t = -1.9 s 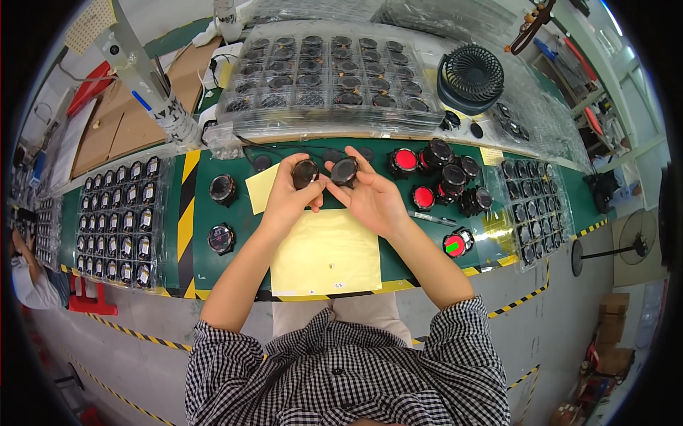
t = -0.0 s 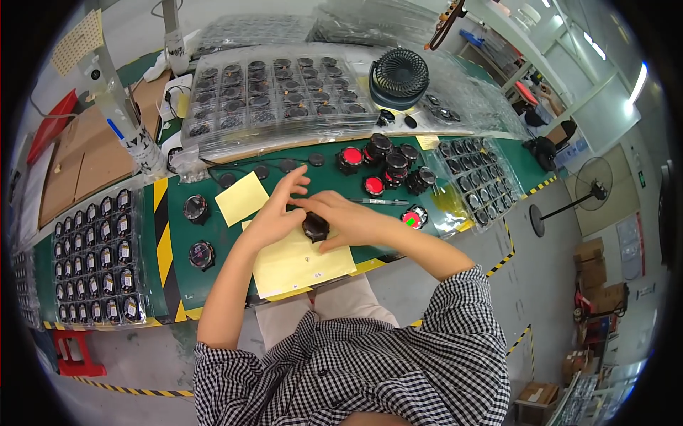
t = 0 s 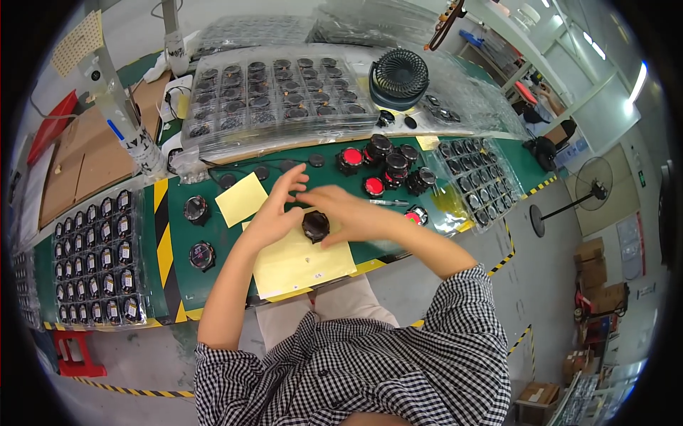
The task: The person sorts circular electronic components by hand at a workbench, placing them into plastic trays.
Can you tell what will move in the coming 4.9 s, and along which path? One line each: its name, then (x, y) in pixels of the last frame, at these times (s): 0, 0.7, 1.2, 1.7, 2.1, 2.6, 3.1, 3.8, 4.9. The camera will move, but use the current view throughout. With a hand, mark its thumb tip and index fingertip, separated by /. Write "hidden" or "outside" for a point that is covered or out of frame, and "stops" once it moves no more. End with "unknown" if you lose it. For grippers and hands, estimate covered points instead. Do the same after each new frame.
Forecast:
black smartwatch body with color test screen: (351, 158) (328, 165) (318, 162) (320, 171) (319, 183) (315, 183) (315, 182) (312, 181) (316, 170)
left hand: (297, 212)/(303, 166) (290, 181)/(290, 161) (274, 174)/(284, 171) (281, 182)/(278, 169) (270, 186)/(281, 180) (274, 186)/(283, 178) (284, 192)/(286, 178) (289, 193)/(286, 175) (295, 193)/(288, 161)
right hand: (326, 240)/(302, 198) (333, 187)/(316, 152) (320, 149)/(299, 146) (322, 166)/(313, 154) (324, 168)/(309, 168) (322, 174)/(304, 169) (312, 183)/(302, 169) (308, 190)/(303, 164) (309, 184)/(313, 157)

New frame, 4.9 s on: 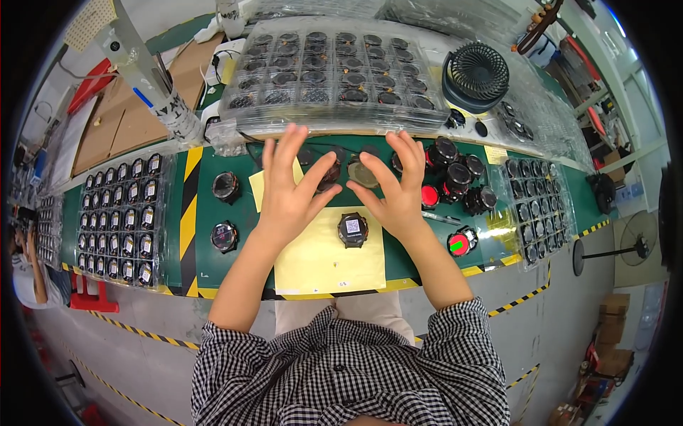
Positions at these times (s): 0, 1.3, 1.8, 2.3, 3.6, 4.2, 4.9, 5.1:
left hand: (335, 190)/(331, 156) (337, 185)/(318, 146) (332, 182)/(322, 152) (309, 177)/(322, 155) (341, 197)/(324, 152) (335, 186)/(317, 145) (318, 176)/(322, 153) (337, 188)/(322, 151)
right hand: (353, 183)/(361, 156) (351, 181)/(358, 147) (343, 190)/(353, 147) (365, 175)/(359, 149) (353, 189)/(375, 146) (347, 185)/(359, 145) (362, 174)/(364, 148) (350, 183)/(361, 146)

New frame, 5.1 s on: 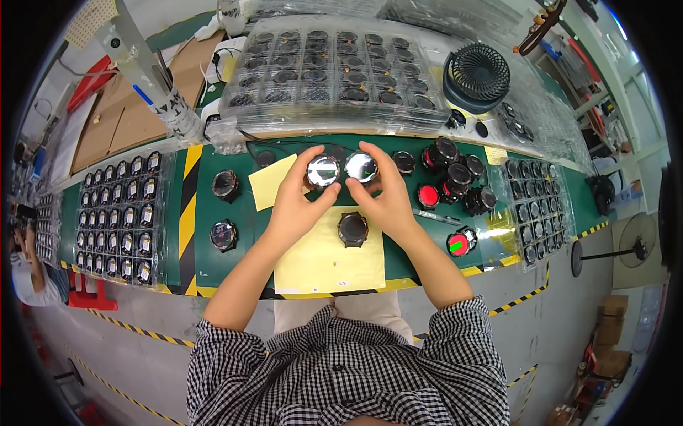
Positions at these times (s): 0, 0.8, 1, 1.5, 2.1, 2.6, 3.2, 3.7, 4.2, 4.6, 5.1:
black smartwatch body with color test screen: (361, 167) (358, 169) (354, 172) (356, 178) (357, 181) (386, 180) (375, 170) (368, 176) (374, 171) (423, 389) (382, 182)
black smartwatch body with color test screen: (322, 170) (319, 169) (321, 171) (317, 177) (317, 178) (318, 178) (320, 178) (323, 175) (397, 401) (275, 389) (318, 159)
left hand: (338, 187)/(323, 150) (325, 173)/(326, 158) (311, 162)/(330, 164) (316, 179)/(325, 156) (314, 174)/(325, 156) unknown
right hand: (351, 182)/(362, 145) (358, 171)/(350, 156) (366, 162)/(342, 166) (363, 179)/(350, 158) (362, 173)/(350, 160) (390, 202)/(378, 147) (382, 176)/(374, 143) (369, 178)/(364, 151) (367, 180)/(369, 165) (379, 409)/outside (373, 186)/(391, 158)

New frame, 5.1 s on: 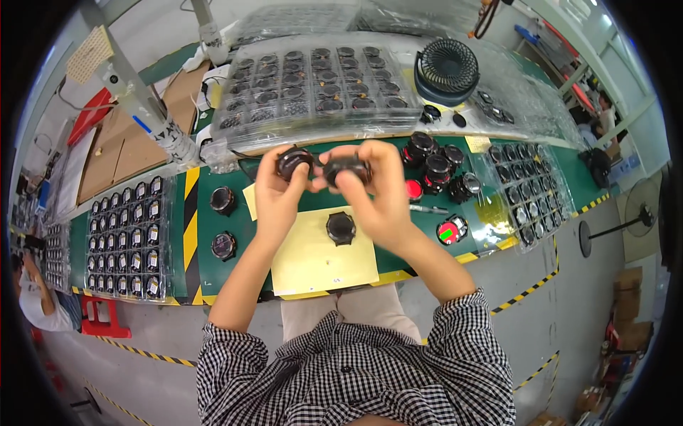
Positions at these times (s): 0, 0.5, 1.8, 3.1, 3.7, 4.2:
black smartwatch body with color test screen: (296, 165) (302, 179) (306, 186) (295, 177) stops
left hand: (302, 165)/(292, 147) (304, 180)/(308, 161) (302, 186)/(310, 168) (311, 181)/(296, 159) (311, 181)/(296, 158) (298, 174)/(293, 156)
right hand: (338, 177)/(352, 151) (354, 164)/(336, 153) (352, 175)/(334, 156) (350, 163)/(335, 147) stops

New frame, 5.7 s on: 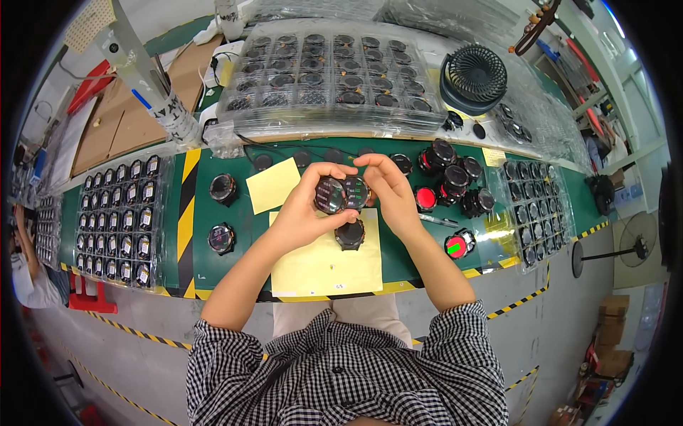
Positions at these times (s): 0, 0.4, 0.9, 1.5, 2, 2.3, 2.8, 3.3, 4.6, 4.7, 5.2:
black smartwatch body with color test screen: (354, 193) (355, 196) (363, 178) (363, 184) (352, 178) (367, 177) (365, 177) (363, 184) (358, 192) (358, 191) (364, 172)
black smartwatch body with color test screen: (330, 195) (346, 205) (359, 195) (359, 204) (329, 184) (322, 181) (302, 178) (290, 183) (299, 191) (298, 191) (311, 182)
left hand: (355, 216)/(340, 177) (363, 219)/(359, 181) (376, 196)/(370, 174) (377, 207)/(367, 182) (354, 200)/(336, 162) (347, 194)/(327, 160) (317, 176)/(316, 162) (266, 163)/(322, 150) (278, 173)/(331, 162) (278, 174)/(331, 161) (326, 188)/(325, 158)
right hand: (367, 176)/(358, 163) (369, 185)/(364, 177) (377, 171)/(376, 155) (379, 179)/(380, 168) (379, 166)/(346, 168) (385, 165)/(354, 159) (383, 164)/(355, 161) (348, 203)/(368, 150) (342, 208)/(364, 161) (343, 208)/(364, 158) (380, 159)/(360, 144)

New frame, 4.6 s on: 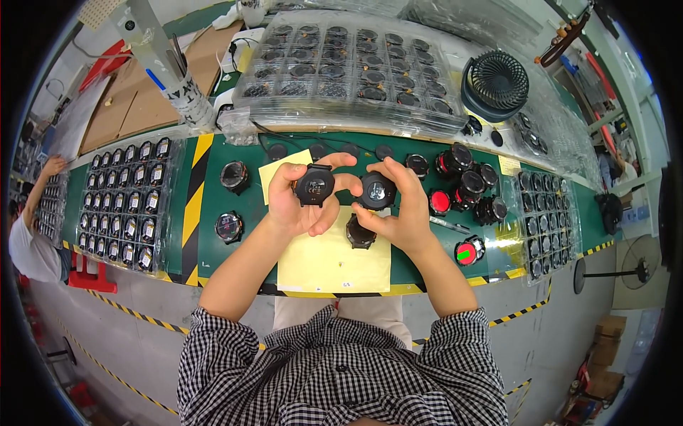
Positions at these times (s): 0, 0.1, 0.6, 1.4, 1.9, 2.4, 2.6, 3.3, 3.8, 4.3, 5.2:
black smartwatch body with color test screen: (376, 191) (376, 190) (382, 171) (380, 172) (382, 173) (382, 174) (375, 166) (378, 160) (393, 159) (366, 193) (390, 266)
black smartwatch body with color test screen: (315, 185) (315, 184) (327, 176) (326, 174) (323, 168) (321, 168) (313, 168) (325, 163) (342, 173) (358, 201) hidden
left hand: (295, 165)/(350, 158) (294, 165)/(351, 157) (341, 184)/(344, 152) (344, 180)/(338, 156) (320, 163)/(328, 146) (329, 161)/(328, 148) (322, 160)/(320, 152) (340, 171)/(329, 145) (333, 155)/(346, 149) (355, 172)/(347, 144) (348, 177)/(347, 146)
right hand: (357, 206)/(385, 160) (358, 206)/(385, 157) (400, 158)/(379, 142) (401, 157)/(378, 141) (398, 162)/(376, 150) (403, 163)/(382, 153) (397, 161)/(373, 145) (398, 161)/(376, 142) (380, 172)/(399, 130) (361, 219)/(367, 171) (388, 285)/(382, 252)

